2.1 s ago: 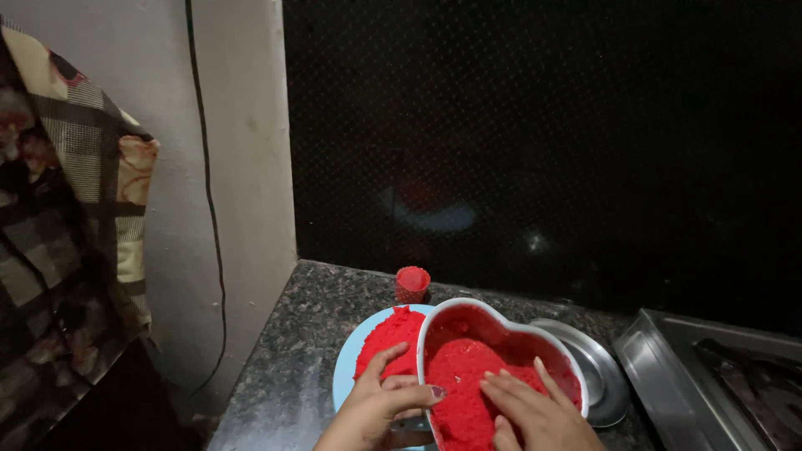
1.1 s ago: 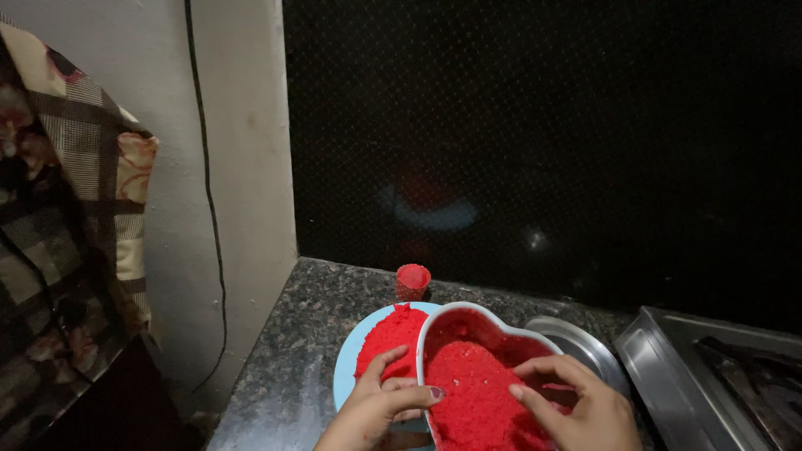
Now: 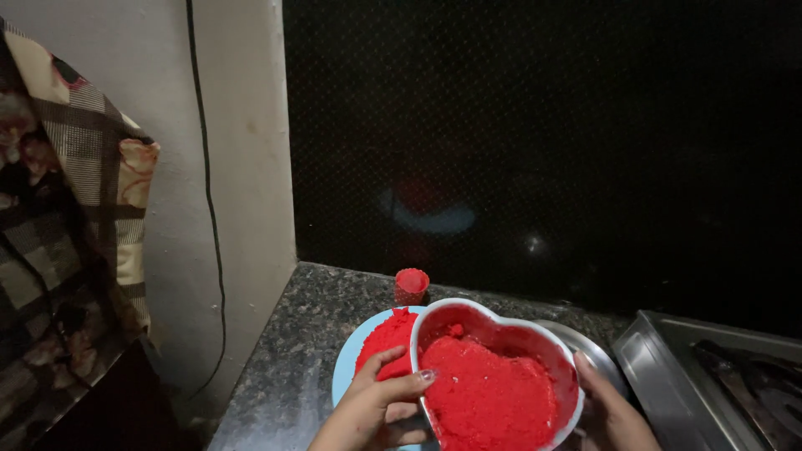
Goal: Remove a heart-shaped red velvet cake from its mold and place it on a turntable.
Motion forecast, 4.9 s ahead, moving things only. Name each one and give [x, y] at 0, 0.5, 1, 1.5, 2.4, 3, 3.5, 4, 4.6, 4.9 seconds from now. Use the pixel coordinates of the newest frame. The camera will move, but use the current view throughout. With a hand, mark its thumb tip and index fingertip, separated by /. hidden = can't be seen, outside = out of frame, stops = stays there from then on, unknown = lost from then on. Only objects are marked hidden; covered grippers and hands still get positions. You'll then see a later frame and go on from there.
heart-shaped metal cake mold: [494, 377] [560, 355] [558, 358] [556, 359] [551, 362] [550, 363] [550, 363] [540, 373] [569, 364] [574, 366]
heart-shaped red velvet cake: [386, 347] [386, 347] [417, 359] [420, 360] [418, 359] [415, 356] [420, 356] [428, 353] [449, 359] [450, 372]
light blue cake turntable: [407, 381] [407, 381] [407, 381] [407, 381] [425, 378] [425, 379] stops
left hand: [426, 378]/[401, 357] [440, 368]/[412, 321] [446, 418]/[413, 356] [424, 372]/[396, 316] [411, 413]/[388, 308] [393, 395]/[367, 304] [377, 351]/[325, 322] [332, 318]/[325, 323] [345, 319]/[336, 329] [343, 332]/[336, 343]
right hand: [583, 352]/[573, 371] [632, 362]/[613, 367] [632, 365]/[612, 364] [630, 363]/[610, 365] [616, 357]/[597, 364] [616, 360]/[596, 368] [615, 362]/[596, 369] [604, 365]/[591, 376] [637, 368]/[613, 364] [642, 369]/[618, 373]

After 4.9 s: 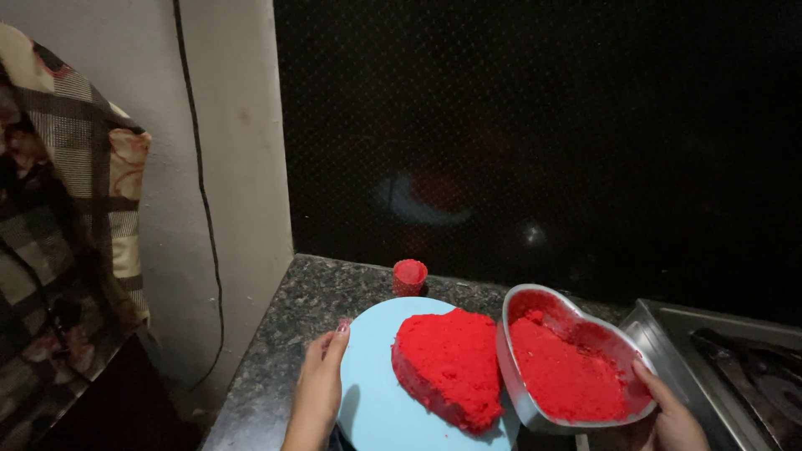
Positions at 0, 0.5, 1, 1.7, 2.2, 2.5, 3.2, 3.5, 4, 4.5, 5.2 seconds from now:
heart-shaped metal cake mold: [573, 360] [567, 375] [573, 379] [628, 436] outside outside outside outside stops
heart-shaped red velvet cake: [449, 366] [445, 375] [449, 376] [475, 386] [475, 386] [475, 386] [475, 386] [475, 386] [475, 386] [477, 409] [479, 420]
light blue cake turntable: [426, 378] [425, 380] [426, 381] [455, 408] stops
left hand: [340, 327]/[333, 338] [352, 336]/[344, 342] [358, 337]/[346, 345] [425, 343]/[428, 337] [530, 405]/[527, 415] [556, 434]/[551, 439] [473, 385]/[475, 388] [387, 355]/[392, 355] [414, 330]/[416, 341] [422, 328]/[417, 345] [423, 341]/[412, 356]
right hand: [641, 362]/[617, 366] [633, 362]/[611, 369] [638, 364]/[617, 378] [681, 402]/[650, 403] [702, 443]/[666, 436] outside [654, 444]/[655, 449] [597, 390]/[584, 390] [536, 371]/[519, 390] [522, 362]/[517, 389] [530, 358]/[524, 384]

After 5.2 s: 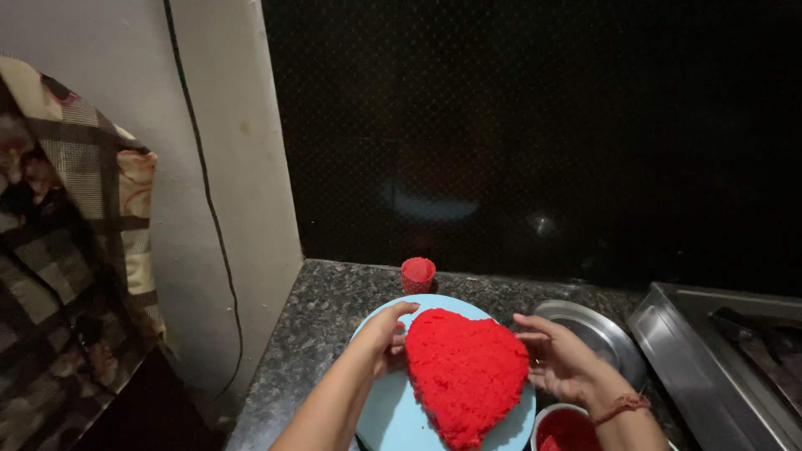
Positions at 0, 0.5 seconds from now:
right hand: [523, 318]/[517, 344] [517, 335]/[494, 350]

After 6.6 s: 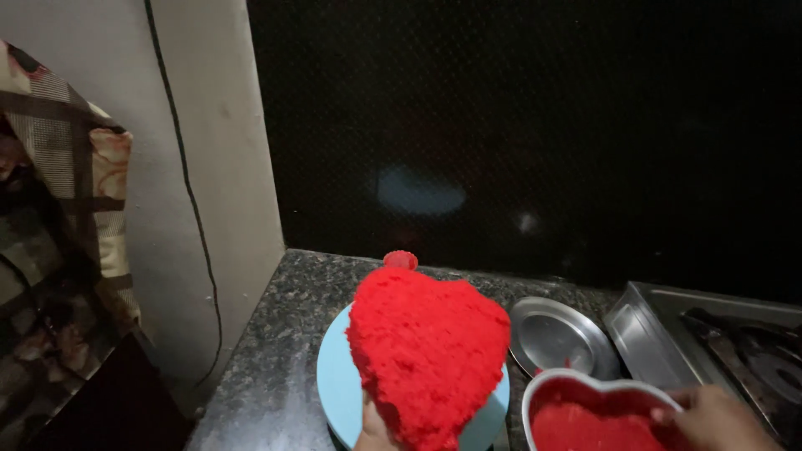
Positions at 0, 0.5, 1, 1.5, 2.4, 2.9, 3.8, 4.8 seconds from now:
heart-shaped metal cake mold: [601, 416] [447, 347] [425, 365] stops
heart-shaped red velvet cake: [426, 351] [323, 313] [324, 313] [326, 314] [342, 304] [281, 275] [332, 275] [423, 344]
left hand: [372, 383]/[422, 350] [264, 320]/[319, 289] unknown
right hand: [653, 413]/[660, 413] [488, 330]/[485, 326] [393, 263]/[403, 253] [343, 241]/[366, 213] [332, 209]/[361, 178] [247, 319]/[268, 240] [302, 343]/[281, 298] [462, 332]/[490, 300]

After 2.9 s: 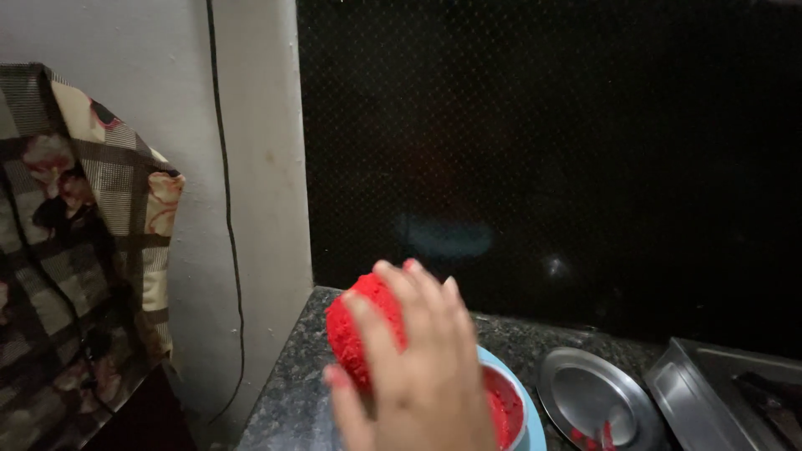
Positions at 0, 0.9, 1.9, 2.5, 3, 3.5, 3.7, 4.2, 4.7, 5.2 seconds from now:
heart-shaped red velvet cake: [366, 332] [393, 324] [474, 397] [467, 413] [475, 415] [477, 412] [478, 414] [471, 413] [460, 412] [464, 411]
left hand: outside/[371, 391] [370, 335]/[386, 309] [467, 333]/[433, 323] [479, 332]/[461, 336] [474, 329]/[450, 338] [459, 342]/[442, 366] [441, 337]/[412, 349] [436, 355]/[426, 331] [432, 361]/[420, 325] [429, 366]/[410, 333]
right hand: [332, 373]/[356, 298] [376, 397]/[363, 353] [512, 385]/[538, 352] [499, 391]/[525, 377] [525, 387]/[524, 381] [526, 389]/[524, 375] [537, 390]/[535, 370] [509, 384]/[509, 366] [480, 402]/[484, 367] [484, 403]/[486, 370]

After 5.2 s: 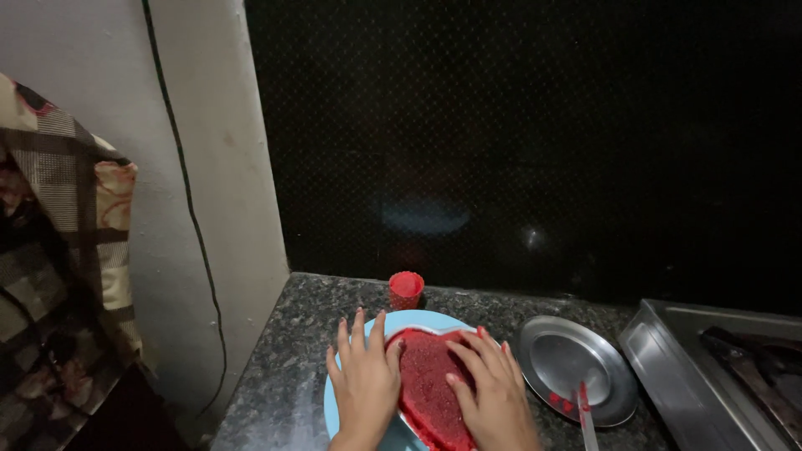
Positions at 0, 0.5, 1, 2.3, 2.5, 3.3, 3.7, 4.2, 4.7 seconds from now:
left hand: [396, 343]/[377, 312] [385, 342]/[364, 313] [435, 382]/[411, 332] [427, 380]/[406, 342] [426, 382]/[405, 340] [423, 378]/[401, 338] [383, 343]/[370, 316] [310, 328]/[364, 329] [312, 337]/[359, 339]
right hand: [452, 375]/[454, 342] [437, 397]/[447, 341] [500, 448]/[489, 419] [491, 433]/[494, 424] [493, 444]/[489, 421] [540, 384]/[525, 388] [584, 353]/[582, 350] [574, 346]/[574, 343] [589, 331]/[596, 349]

